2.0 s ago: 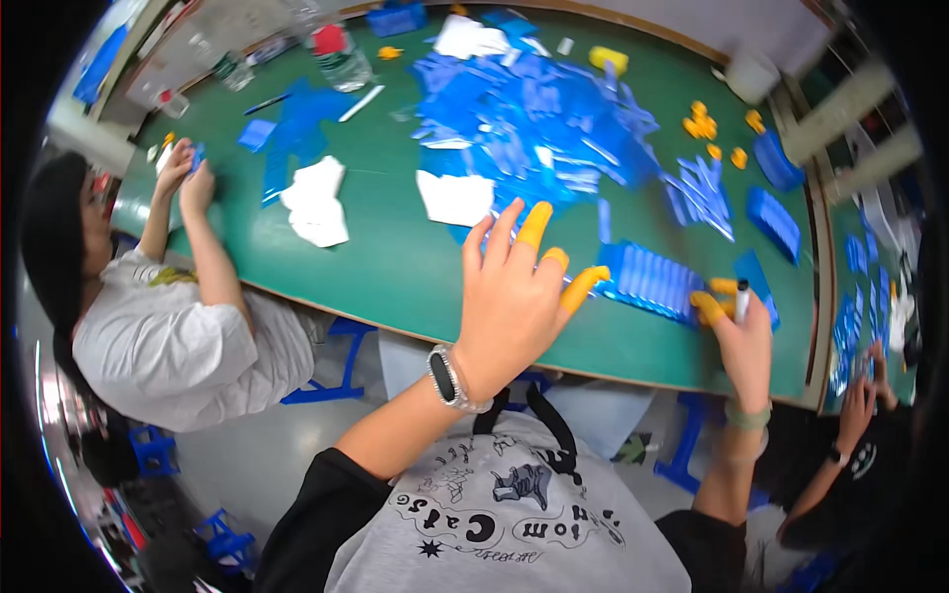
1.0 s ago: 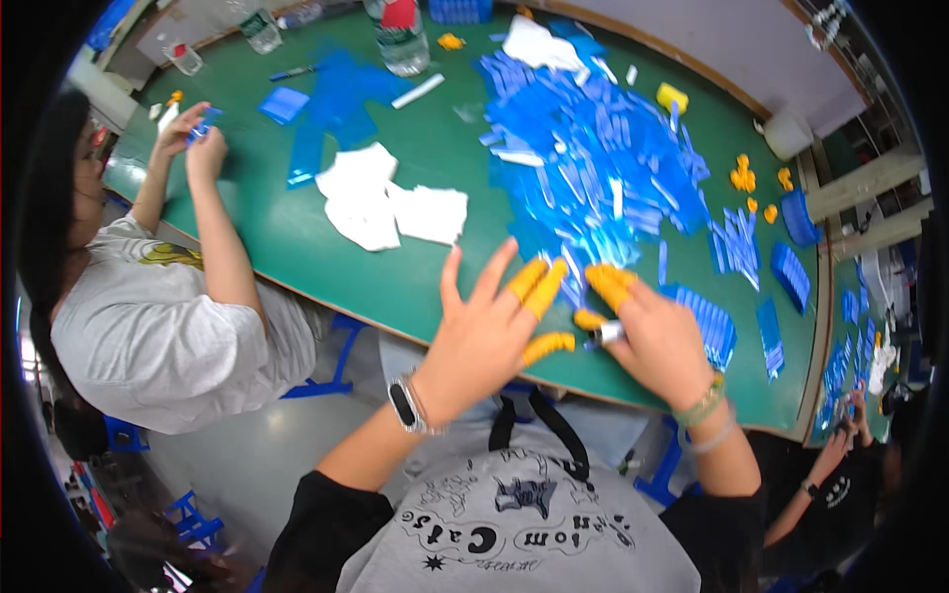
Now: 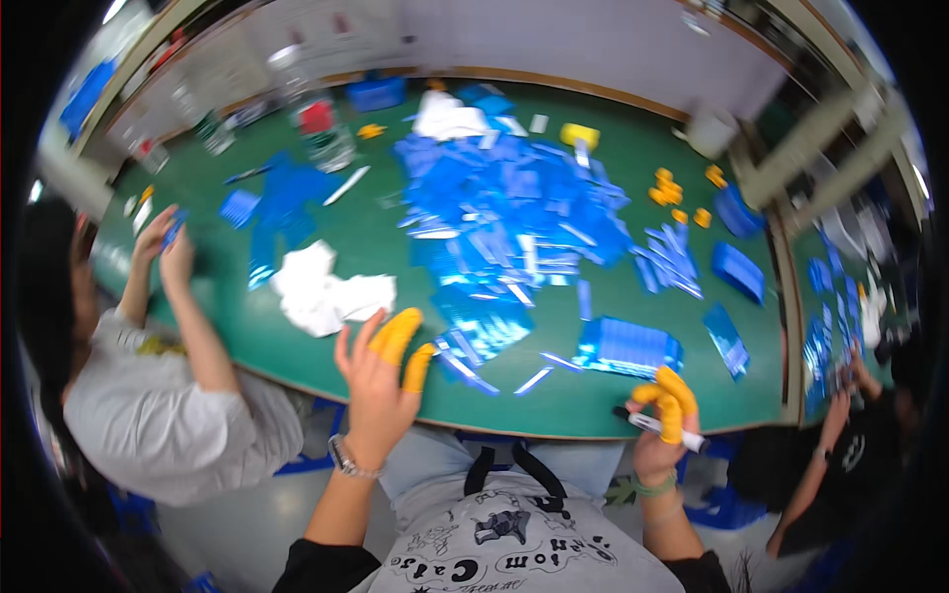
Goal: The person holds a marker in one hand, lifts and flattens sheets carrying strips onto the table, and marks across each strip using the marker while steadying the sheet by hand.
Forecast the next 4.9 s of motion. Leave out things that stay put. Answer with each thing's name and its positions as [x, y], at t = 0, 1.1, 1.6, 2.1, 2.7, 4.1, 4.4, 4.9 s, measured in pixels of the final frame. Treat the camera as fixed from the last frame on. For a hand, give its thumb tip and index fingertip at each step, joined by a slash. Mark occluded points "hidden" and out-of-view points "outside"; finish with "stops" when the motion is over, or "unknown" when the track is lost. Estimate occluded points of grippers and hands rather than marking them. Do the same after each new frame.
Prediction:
white marker with black ends: [660, 428] [804, 377] [768, 285] [765, 313] [765, 367] [775, 316] [778, 318] [782, 330]
stack of blue sheets with strips: [738, 271] [738, 271] [740, 275] [747, 283] [752, 329] [749, 288] stops
left hand: [423, 358]/[414, 323] [673, 317]/[693, 279] [713, 289]/[729, 233] [715, 294]/[739, 246] [715, 306]/[733, 303] [728, 286]/[724, 257] stops
right hand: [666, 403]/[661, 371] [780, 355]/[784, 337] [744, 307]/[758, 269] [756, 316]/[772, 281] [760, 353]/[765, 335] [754, 315]/[756, 309] [754, 317]/[758, 314] [760, 322]/[760, 315]

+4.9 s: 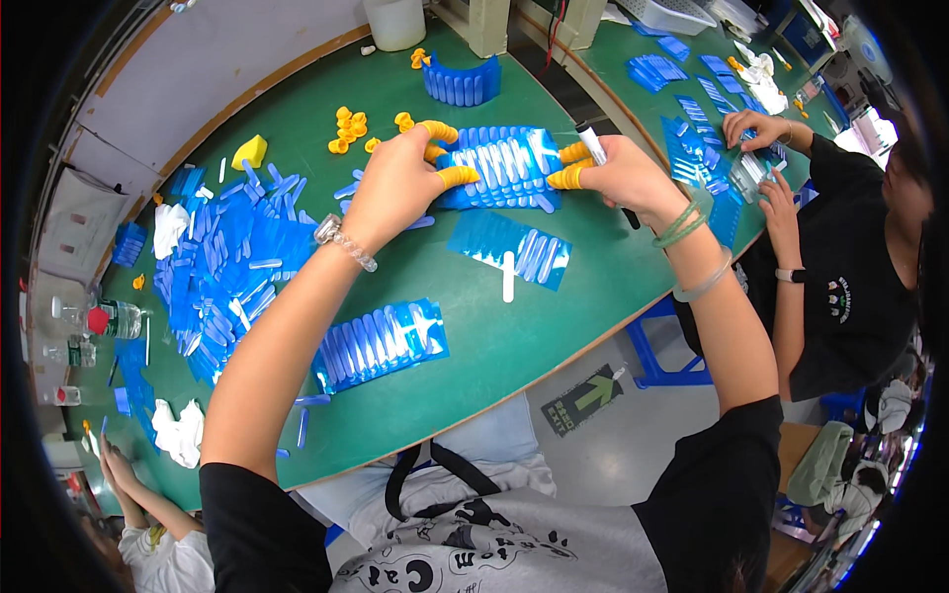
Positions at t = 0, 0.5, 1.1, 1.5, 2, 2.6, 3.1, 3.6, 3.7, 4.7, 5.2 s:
white marker with black ends: [605, 168] [573, 132] [594, 139] [606, 146] [575, 217] [493, 302] [568, 290] [559, 407] [551, 424] [542, 472] [507, 441]
blue sheet with strips: hidden hidden [502, 161] [508, 162] [465, 285] [380, 414] [380, 414] [384, 409] [384, 407] [379, 413] [379, 413]
blue strip with white back: [509, 277] [509, 277] [509, 277] [509, 277] hidden hidden [513, 269] [512, 350] [507, 368] [419, 469] [422, 468]
left hand: [474, 179]/[450, 140] [470, 177]/[451, 133] [471, 168]/[455, 129] [479, 167]/[466, 136] [419, 291]/[397, 236] [363, 430]/[308, 381] [347, 438]/[301, 405] [404, 457]/[384, 424] [411, 461]/[389, 426] [407, 486]/[339, 450] [414, 490]/[354, 453]
right hand: [557, 181]/[565, 168] [545, 169]/[549, 135] [549, 160]/[547, 142] [572, 147]/[554, 141] [521, 244]/[509, 220] [460, 352]/[450, 296] [561, 298]/[542, 259] [567, 373]/[527, 341] [568, 390]/[523, 363] [481, 450]/[491, 381] [446, 455]/[449, 368]

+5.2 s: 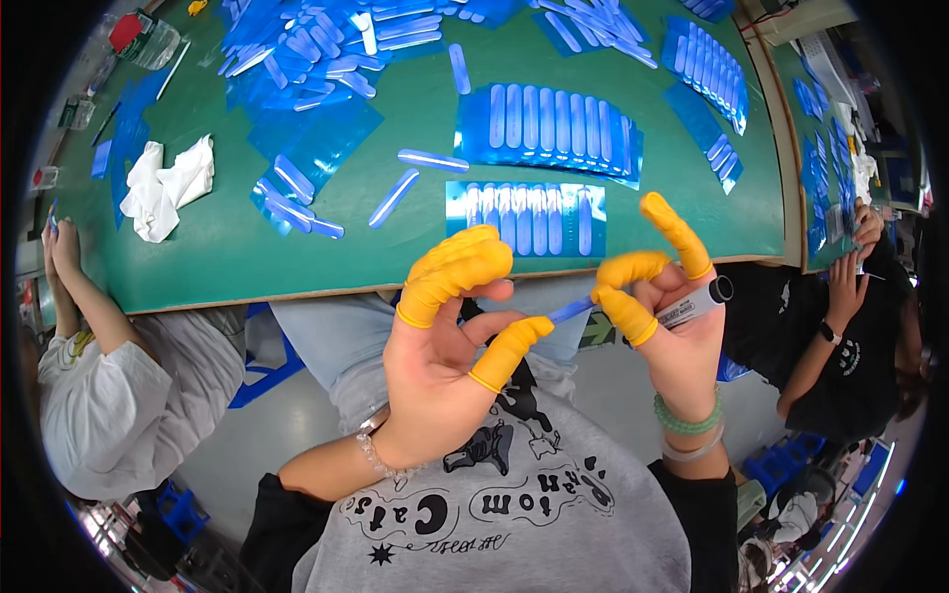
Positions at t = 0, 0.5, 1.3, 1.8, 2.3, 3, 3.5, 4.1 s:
white marker with black ends: [688, 308] [667, 305] [686, 276] [646, 330] [562, 367] [553, 358] [552, 356] [623, 381]
blue sheet with strips: [526, 219] [526, 219] [482, 239] [472, 237] [464, 310] [464, 298] [471, 296] [453, 294]
blue strip with white back: [571, 310] [566, 313] [603, 259] [572, 318] [499, 348] [488, 345] [491, 343] [486, 335]
left hand: [531, 342]/[496, 255] [520, 328]/[492, 263] [458, 313]/[430, 245] [515, 324]/[410, 223] [472, 396]/[411, 259] [472, 383]/[392, 249] [464, 358]/[401, 251] [454, 352]/[397, 259]
right hand: [599, 303]/[641, 203] [594, 324]/[616, 204] [639, 254]/[652, 184] [611, 321]/[623, 235] [547, 337]/[530, 285] [532, 340]/[520, 282] [521, 340]/[520, 281] [560, 337]/[601, 284]

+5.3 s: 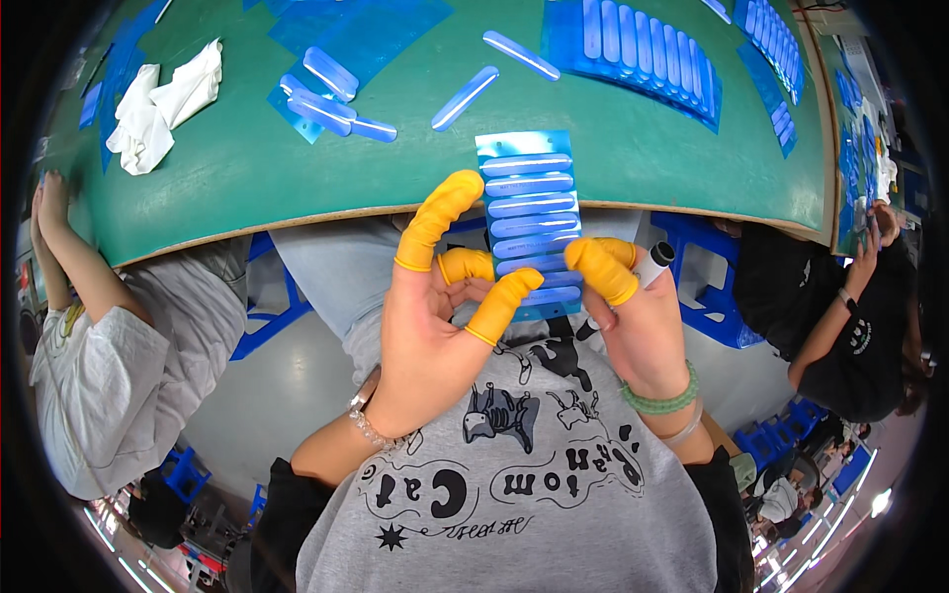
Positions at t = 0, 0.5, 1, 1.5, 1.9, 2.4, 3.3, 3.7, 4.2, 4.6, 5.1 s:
white marker with black ends: [638, 279] [635, 258] [626, 255] [626, 259] [563, 257] [579, 236] [683, 250] [774, 133] [711, 73] [755, 72] [772, 129]
blue sheet with strips: [531, 224] [538, 218] [533, 218] [542, 214] [504, 229] [517, 217] [536, 200] [639, 196] [624, 178] [614, 107] [640, 91]
left hand: [527, 294]/[458, 182] [523, 275]/[449, 173] [518, 274]/[454, 179] [525, 279]/[462, 179] [496, 248]/[423, 159] [496, 225]/[440, 140] [512, 217]/[466, 116] [621, 209]/[536, 35] [607, 218]/[490, 43] [554, 174]/outside [564, 78]/outside
right hand: [580, 255]/[561, 253] [582, 236]/[557, 234] [570, 226]/[543, 229] [572, 237]/[550, 224] [525, 241]/[525, 263] [547, 230]/[523, 205] [667, 212]/[638, 185] [750, 53]/[675, 83] [639, 57]/[616, 71] [688, 46]/[664, 52] [706, 127]/[707, 136]

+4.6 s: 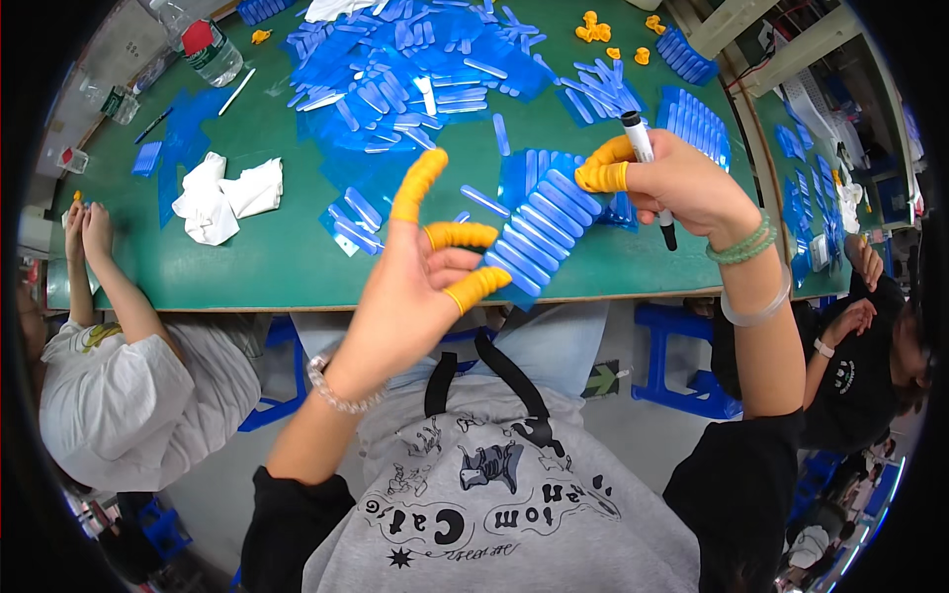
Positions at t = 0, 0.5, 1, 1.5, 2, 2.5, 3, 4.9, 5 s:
white marker with black ends: [649, 178] [675, 216] [665, 296] [736, 283] [648, 197] [649, 202] [637, 190] [615, 187] [611, 221]
blue sheet with strips: [543, 233] [561, 218] [586, 251] [554, 253] [543, 254] stops
left hand: [503, 283]/[437, 163] [507, 219]/[523, 116] [500, 265]/[566, 228] [492, 315]/[529, 283] [558, 328]/[559, 277] [553, 314]/[561, 287] [557, 330]/[558, 284] [555, 331]/[571, 296] [552, 329]/[570, 296]
right hand: [592, 177]/[584, 182] [618, 232]/[625, 237] [635, 265]/[623, 243] [674, 256]/[663, 220] [653, 132]/[604, 135] [645, 134]/[594, 130] [628, 132]/[579, 121] [561, 169]/[527, 155] [559, 174]/[523, 161]

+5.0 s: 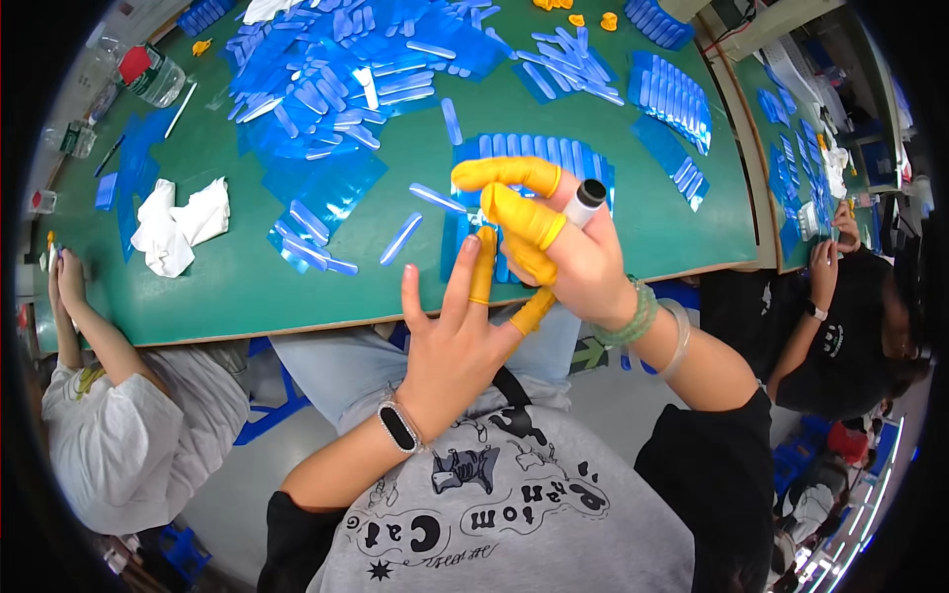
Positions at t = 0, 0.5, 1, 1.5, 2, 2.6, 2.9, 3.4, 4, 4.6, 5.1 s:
white marker with black ends: [575, 215] [566, 160] [564, 176] [551, 172] [527, 191] [521, 161] [618, 171] [624, 304] [605, 277] [515, 439] [509, 424]
blue sheet with strips: [506, 251] [514, 249] [516, 252] [515, 247] [505, 246] [513, 245] [516, 245] [508, 255] [430, 294] [350, 333] [406, 346]
left hand: [525, 323]/[541, 289] [526, 321]/[543, 289] [522, 324]/[540, 294] [517, 331]/[518, 282] [495, 318]/[514, 285] [507, 325]/[525, 285] [510, 328]/[528, 284] [494, 364]/[448, 296] [406, 295]/[316, 223] [321, 329]/[260, 259] [383, 337]/[301, 243]
right hand: [510, 167]/[470, 154] [505, 127]/[466, 115] [496, 155]/[458, 145] [492, 131]/[452, 127] [460, 175]/[422, 164] [468, 115]/[427, 109] [567, 112]/[519, 87] [559, 291]/[589, 226] [531, 268]/[538, 221] [468, 400]/[485, 386] [504, 402]/[508, 378]

